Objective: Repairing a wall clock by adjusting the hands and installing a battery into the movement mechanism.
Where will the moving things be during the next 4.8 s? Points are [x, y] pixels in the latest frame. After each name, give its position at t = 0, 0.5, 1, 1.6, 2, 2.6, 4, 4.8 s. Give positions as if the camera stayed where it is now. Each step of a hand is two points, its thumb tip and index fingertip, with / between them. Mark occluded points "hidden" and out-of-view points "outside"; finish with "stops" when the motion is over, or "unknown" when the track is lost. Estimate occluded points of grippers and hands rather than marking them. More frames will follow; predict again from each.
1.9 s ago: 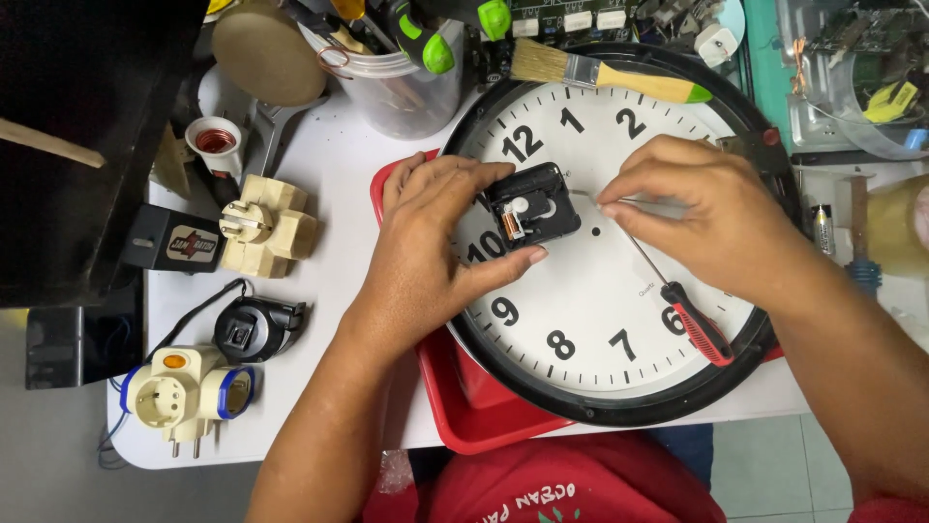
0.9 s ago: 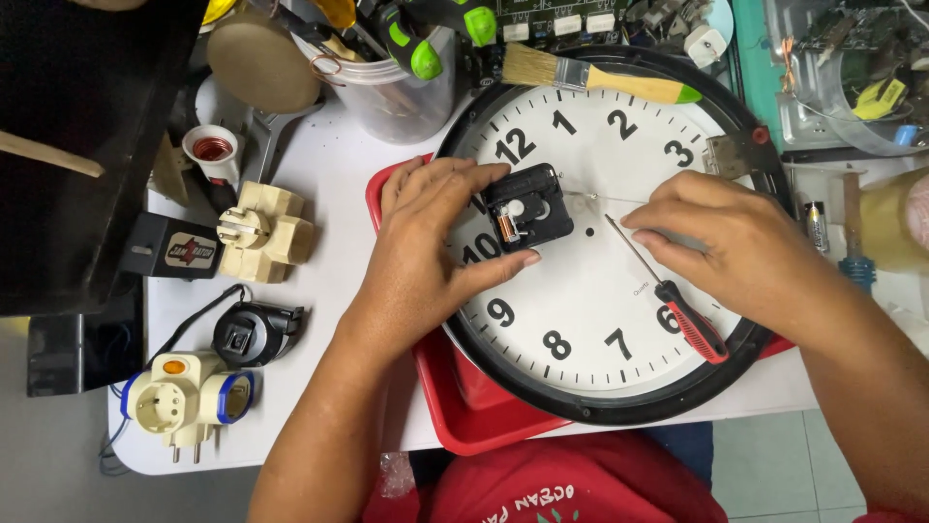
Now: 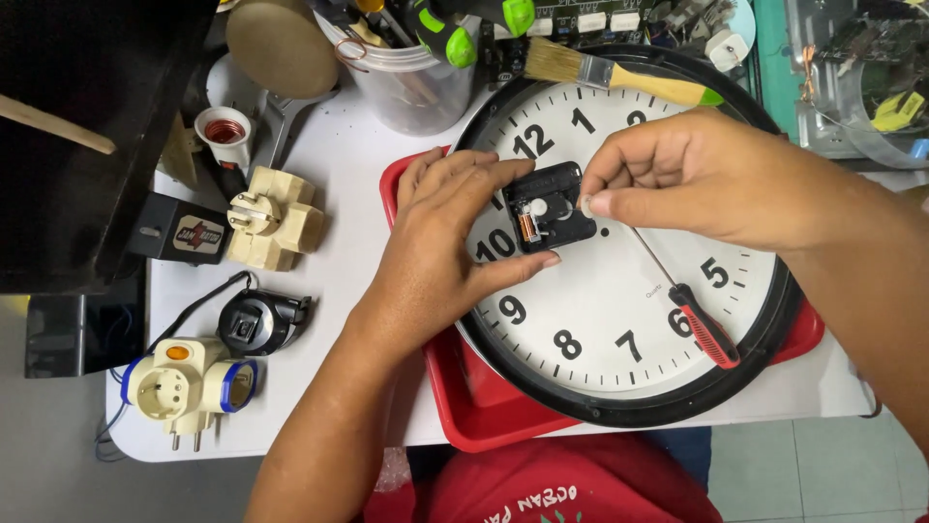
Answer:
translucent gear with metal pin: [586, 206] [572, 202] [573, 204] [564, 202] [559, 205] [551, 205] [536, 208] [553, 199]
right hand: [591, 212]/[577, 212] [580, 205]/[565, 208] [575, 206]/[569, 218] [567, 202]/[566, 217] [564, 206]/[565, 216] [576, 208]/[559, 194] [576, 210]/[548, 212] [644, 170]/[594, 158]

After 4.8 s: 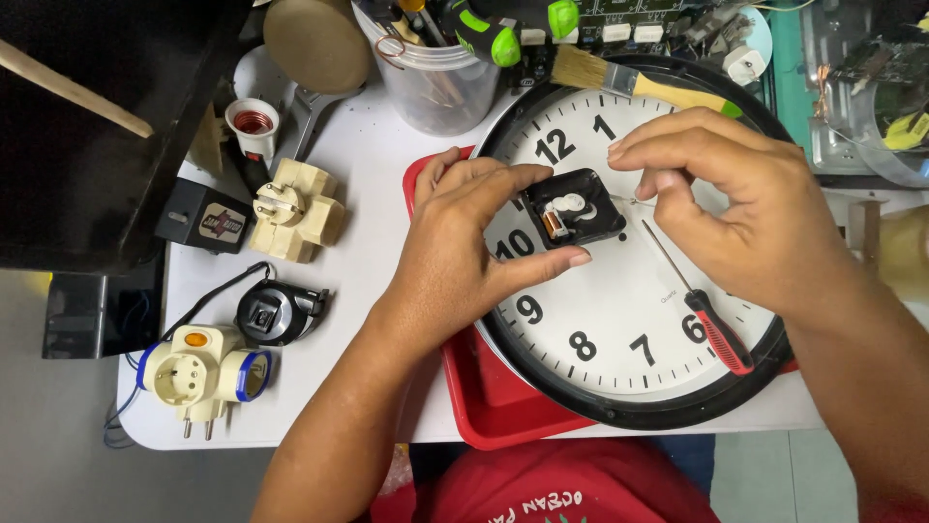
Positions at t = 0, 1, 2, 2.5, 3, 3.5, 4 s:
small white gear: hidden [617, 204] [617, 204] [633, 206] [651, 207] [645, 211] [636, 216]
left hand: [583, 265]/[553, 177] [572, 246]/[548, 165] [571, 245]/[548, 166] [573, 246]/[547, 164] [572, 250]/[547, 168] [575, 254]/[550, 172] [578, 256]/[552, 171]
right hand: [665, 176]/[617, 164] [637, 257]/[633, 243] [651, 222]/[638, 201] [631, 225]/[617, 204] [648, 221]/[639, 202] [649, 222]/[641, 207] [648, 223]/[639, 212]

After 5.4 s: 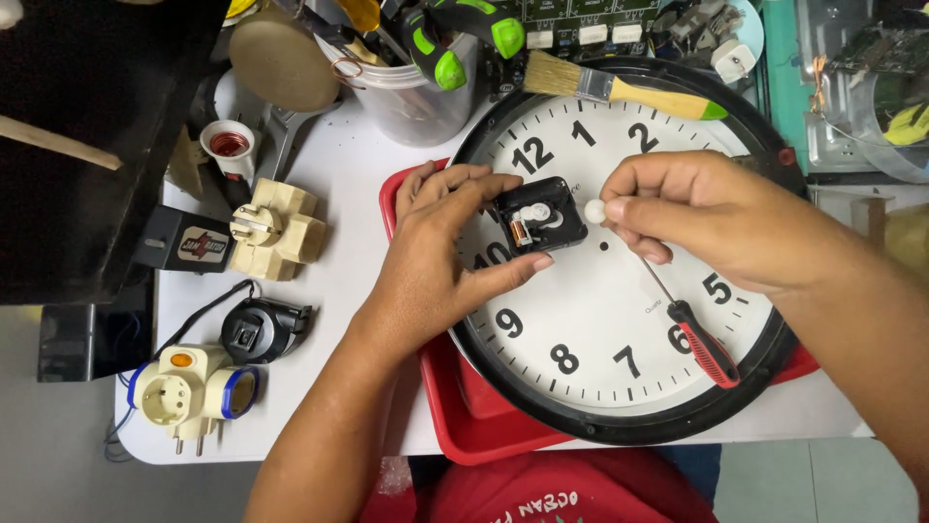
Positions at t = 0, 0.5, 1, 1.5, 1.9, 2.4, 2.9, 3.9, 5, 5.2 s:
black clock movement: [540, 216] [543, 221] [541, 219] [543, 219] [539, 221] [540, 223] [540, 223] [541, 224] [525, 202] [525, 201]
translucent gear with metal pin: [540, 212] [522, 248] [523, 253] [532, 249] [523, 250] [519, 253] [528, 245] [534, 243] [572, 283] [599, 321]
small white gear: [595, 211] [573, 220] [604, 202] [638, 178] hidden hidden hidden hidden hidden hidden
left hand: [544, 268]/[518, 183] [553, 281]/[519, 185] [549, 269]/[523, 185] [552, 272]/[523, 183] [553, 274]/[522, 185] [553, 274]/[523, 186] [554, 275]/[526, 183] [554, 277]/[527, 188] [537, 257]/[502, 166] [537, 257]/[501, 167]
right hand: [613, 211]/[605, 229] [585, 221]/[585, 237] [614, 205]/[617, 205] [656, 154]/[643, 171] [569, 230]/[567, 203] [560, 232]/[552, 204] [562, 234]/[556, 206] [566, 235]/[564, 212] [597, 271]/[588, 268] [594, 249]/[593, 243]

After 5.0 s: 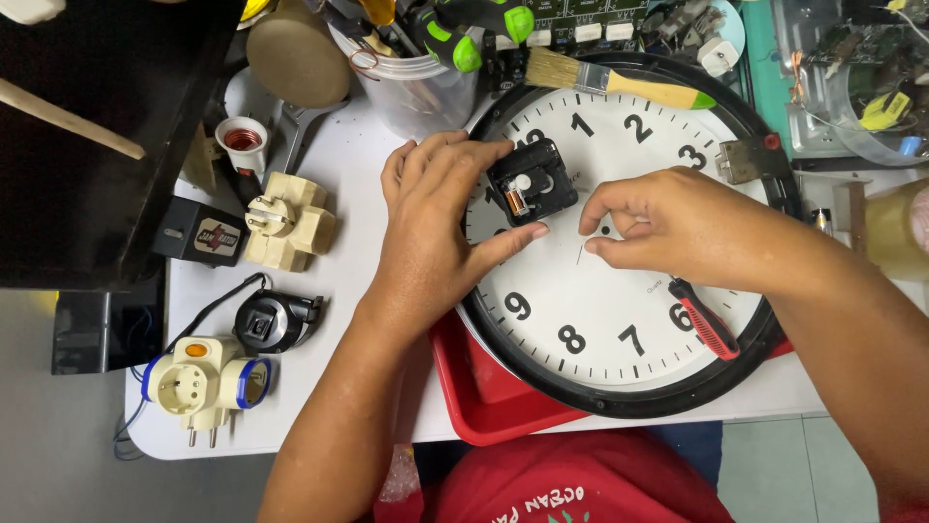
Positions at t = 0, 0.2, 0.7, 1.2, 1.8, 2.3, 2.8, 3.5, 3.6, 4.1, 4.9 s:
translucent gear with metal pin: [584, 247] [607, 288] stops
small white gear: hidden hidden [677, 134] [668, 139] [649, 144] [631, 160] [614, 176] [604, 188] [602, 189] [594, 199] [583, 187]
left hand: [545, 234]/[509, 150] [545, 235]/[509, 151] [543, 233]/[508, 152] [543, 232]/[509, 150] [545, 231]/[510, 151] [544, 233]/[510, 150] [532, 225]/[494, 139] [537, 224]/[501, 138] [537, 225]/[501, 139] [546, 238]/[512, 149] [555, 245]/[522, 155]
right hand: [600, 252]/[591, 250] [596, 230]/[595, 225] [680, 156]/[646, 152] [656, 152]/[616, 133] [654, 157]/[619, 147] [643, 160]/[612, 150] [620, 179]/[610, 162] [539, 251]/[535, 249] [543, 260]/[543, 257] [606, 207]/[602, 193] [600, 188]/[591, 181]

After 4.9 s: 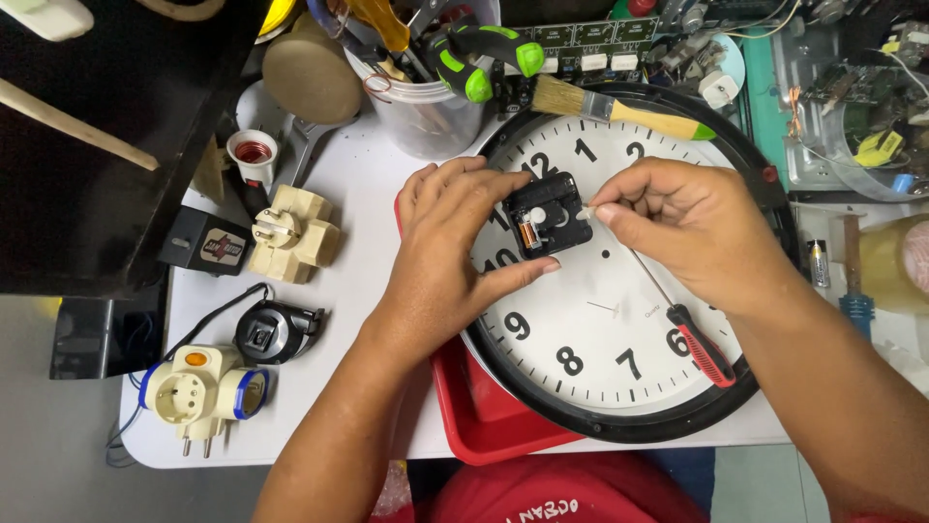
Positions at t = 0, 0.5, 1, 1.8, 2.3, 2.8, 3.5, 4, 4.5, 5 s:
small white gear: [585, 212] [566, 213] [560, 221] [561, 225] [564, 226] [566, 227] stops
right hand: [601, 214]/[593, 207] [579, 213]/[581, 216] [579, 229]/[569, 219] [600, 223]/[574, 223] [592, 226]/[568, 217] [580, 229]/[576, 231] [576, 230]/[581, 234] [576, 231]/[584, 235] [613, 216]/[604, 217] [628, 286]/[624, 273]

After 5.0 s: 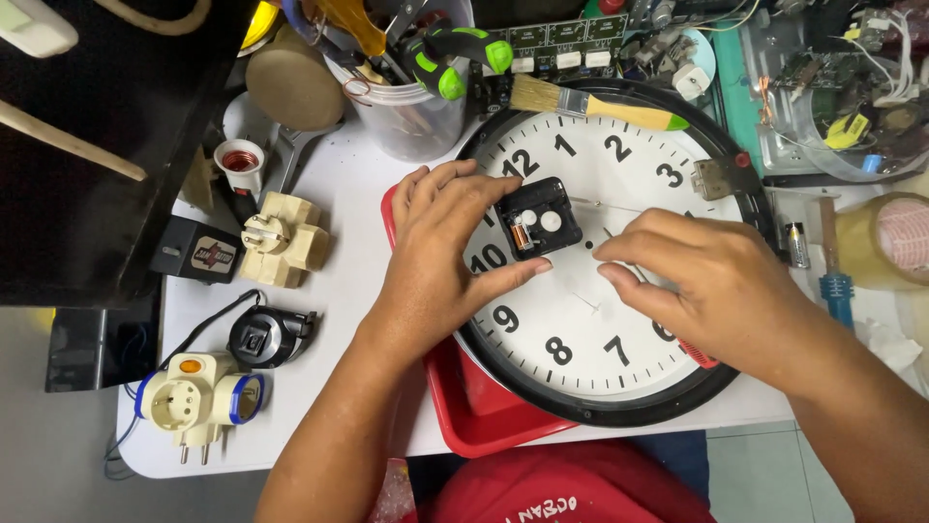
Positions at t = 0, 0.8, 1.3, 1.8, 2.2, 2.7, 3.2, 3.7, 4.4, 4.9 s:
translucent gear with metal pin: [592, 305] [592, 305] [592, 305] [598, 308] [602, 311] [641, 282] [628, 227] [581, 195] [548, 199] [546, 201]
left hand: [546, 270]/[517, 187] [548, 273]/[518, 190] [543, 268]/[512, 180] [543, 267]/[508, 179] [543, 268]/[512, 180] [542, 266]/[508, 181] [541, 272]/[506, 189] [540, 284]/[513, 201] stops
right hand: [607, 273]/[603, 260] [561, 221]/[573, 229] [600, 284]/[597, 269] [598, 333]/[590, 325] [625, 329]/[608, 308] [651, 291]/[647, 269] [631, 246]/[623, 219] [591, 211]/[576, 186] [554, 210]/[538, 197] [554, 214]/[539, 197]

